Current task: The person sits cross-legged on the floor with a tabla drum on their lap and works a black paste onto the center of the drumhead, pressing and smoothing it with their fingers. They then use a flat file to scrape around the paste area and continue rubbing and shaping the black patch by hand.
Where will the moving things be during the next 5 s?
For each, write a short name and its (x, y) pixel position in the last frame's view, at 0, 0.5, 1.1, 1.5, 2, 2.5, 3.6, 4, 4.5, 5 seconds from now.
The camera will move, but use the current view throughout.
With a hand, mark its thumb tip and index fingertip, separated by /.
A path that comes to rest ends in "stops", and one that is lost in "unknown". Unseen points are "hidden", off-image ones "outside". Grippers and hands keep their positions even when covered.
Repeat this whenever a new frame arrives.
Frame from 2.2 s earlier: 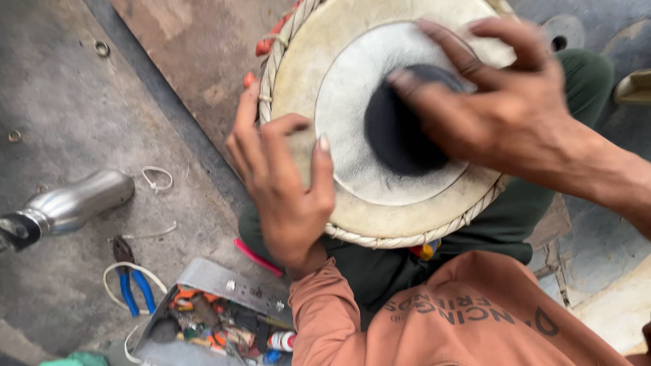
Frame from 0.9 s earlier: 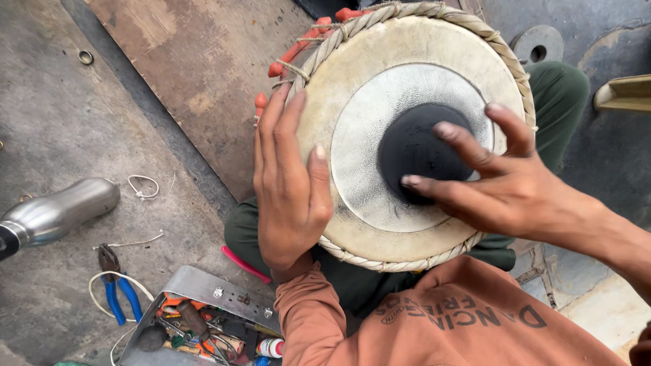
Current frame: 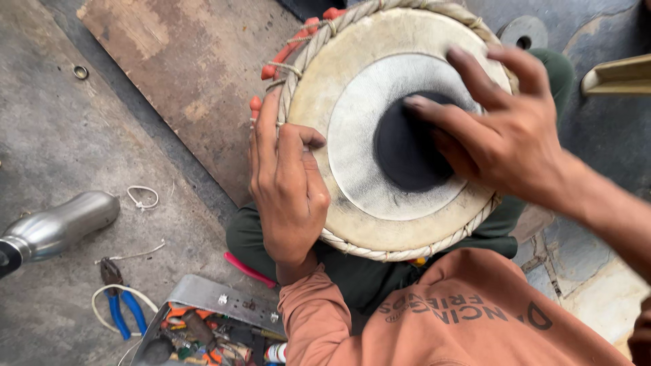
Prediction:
tabla drum: (402, 127) (401, 126) (402, 128) (398, 130) (400, 129) (386, 118) (406, 105) (413, 107) stops
left hand: (302, 151)/(311, 139) (302, 156)/(311, 141) (302, 157)/(311, 142) (294, 161)/(305, 147) (297, 161)/(307, 151) (244, 163)/(246, 149) (342, 127)/(302, 82) (346, 126)/(308, 97) (344, 122)/(310, 99) (343, 123)/(320, 111)
right hand: (438, 134)/(410, 107) (417, 164)/(385, 155) (427, 185)/(408, 172) (456, 149)/(448, 125) (413, 149)/(395, 132) (485, 96)/(469, 51) (439, 109)/(403, 85) (453, 170)/(412, 154) (465, 129)/(430, 110) (414, 112)/(385, 96)

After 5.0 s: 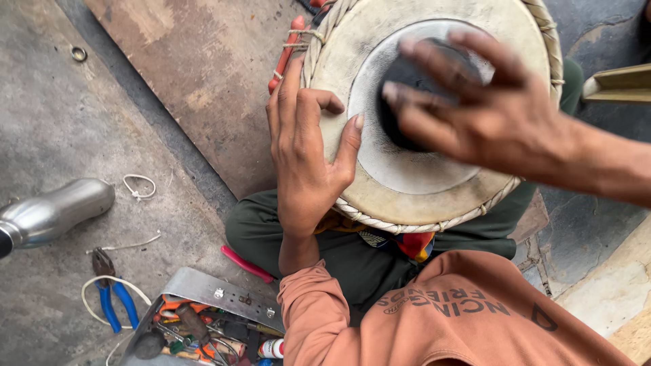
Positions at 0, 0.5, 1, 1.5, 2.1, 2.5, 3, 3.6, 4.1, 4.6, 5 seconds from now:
left hand: (355, 118)/(333, 104) (355, 121)/(332, 108) (354, 128)/(333, 123) (356, 128)/(335, 123) (358, 129)/(333, 128) (357, 129)/(336, 129) (352, 127)/(331, 127) (345, 127)/(327, 127) (351, 128)/(331, 128) (353, 127)/(334, 126) (329, 117)/(296, 93)
right hand: (428, 110)/(400, 92) (440, 143)/(404, 133) (464, 156)/(432, 143) (463, 94)/(433, 69) (446, 89)/(417, 65) (446, 146)/(417, 134) (460, 160)/(441, 147) (476, 121)/(459, 103) (421, 101)/(395, 79) (435, 153)/(409, 140) (483, 96)/(488, 70)

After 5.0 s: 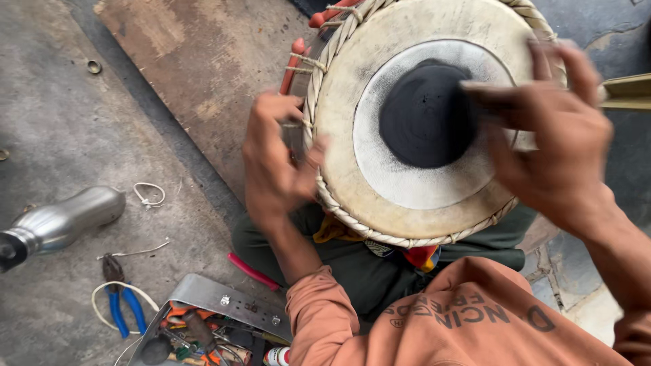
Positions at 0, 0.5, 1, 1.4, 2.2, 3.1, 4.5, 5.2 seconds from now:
tabla drum: (432, 114) (400, 155) (400, 158) (406, 160) (409, 162) stops
left hand: (331, 131)/(299, 107) (283, 239)/(294, 235) (303, 149)/(263, 98) (319, 139)/(297, 96) (327, 142)/(316, 124) (321, 140)/(312, 132) (320, 146)/(317, 134) (314, 143)/(309, 130)
right hand: (486, 110)/(490, 84) (483, 123)/(516, 28) (450, 181)/(412, 173) (414, 214)/(376, 200) (411, 176)/(396, 160) (444, 176)/(423, 149) (433, 175)/(413, 153) (430, 172)/(414, 143)

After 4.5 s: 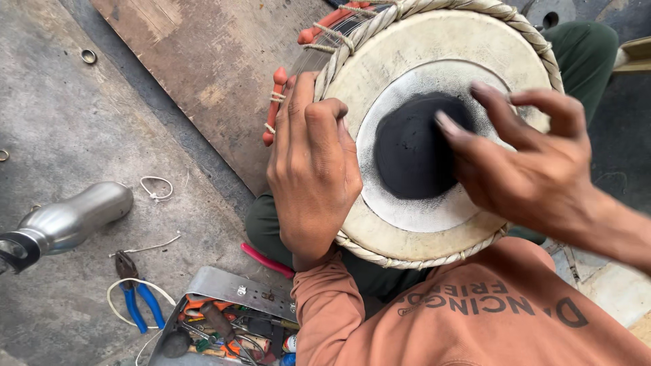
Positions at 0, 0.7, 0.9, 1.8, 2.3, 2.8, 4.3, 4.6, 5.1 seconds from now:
tabla drum: (435, 132) (437, 133) (429, 130) (444, 117) (442, 118) (440, 121) (434, 121) (427, 119) (436, 124)
left hand: (336, 119)/(334, 106) (330, 117)/(325, 101) (316, 117)/(307, 100) (364, 137)/(340, 102) (366, 134)/(349, 113) (365, 137)/(352, 128) (350, 131)/(318, 127) (297, 123)/(278, 127) (366, 136)/(348, 110)
right hand: (459, 143)/(438, 120) (458, 140)/(439, 109) (515, 173)/(516, 149) (452, 165)/(425, 139) (455, 186)/(427, 172) (479, 178)/(450, 163) (500, 150)/(514, 128) (501, 102)/(499, 65) (441, 213)/(416, 176)

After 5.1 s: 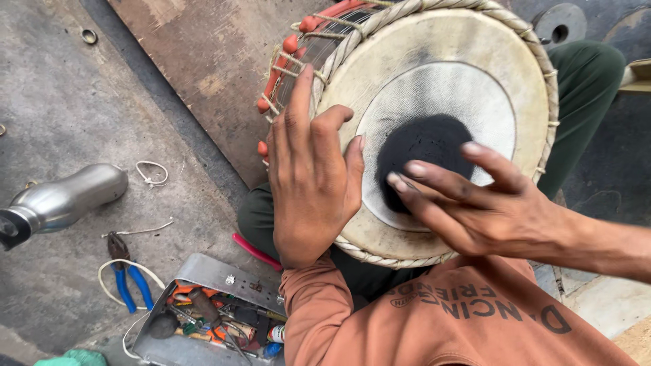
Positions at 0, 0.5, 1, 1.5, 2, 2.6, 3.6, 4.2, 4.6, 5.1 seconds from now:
tabla drum: (427, 132) (424, 133) (427, 132) (426, 135) (424, 135) (424, 137) (422, 140) (414, 110) (392, 106) (375, 88)
left hand: (358, 138)/(342, 112) (361, 140)/(343, 130) (358, 141)/(335, 137) (353, 143)/(338, 137) (345, 141)/(329, 133) (344, 144)/(316, 133) (346, 135)/(323, 119) (332, 106)/(297, 56) (317, 90)/(283, 38) (308, 68)/(271, 25)
right hand: (428, 220)/(405, 182) (458, 211)/(443, 196) (453, 157)/(440, 127) (431, 210)/(405, 190) (465, 184)/(459, 163) (462, 171)/(443, 146) (445, 199)/(425, 183) (432, 151)/(421, 136) (383, 140)/(365, 134) (417, 186)/(405, 146)

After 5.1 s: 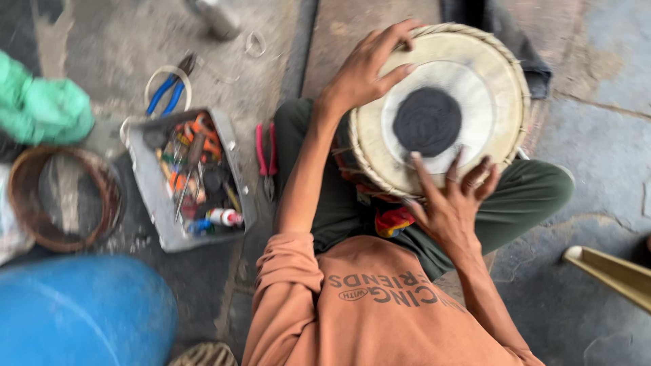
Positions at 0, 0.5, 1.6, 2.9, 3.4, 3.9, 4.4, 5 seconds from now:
tabla drum: (437, 112) (436, 108) hidden (436, 107) (435, 106) (437, 104) (436, 108) (454, 97)
right hand: (407, 201)/(424, 164) (447, 203)/(487, 156) (468, 246)/(508, 202) (434, 204)/(444, 172) (499, 190)/(556, 158) (518, 113)/(578, 87) (511, 132)/(588, 111) (527, 127)/(597, 108)

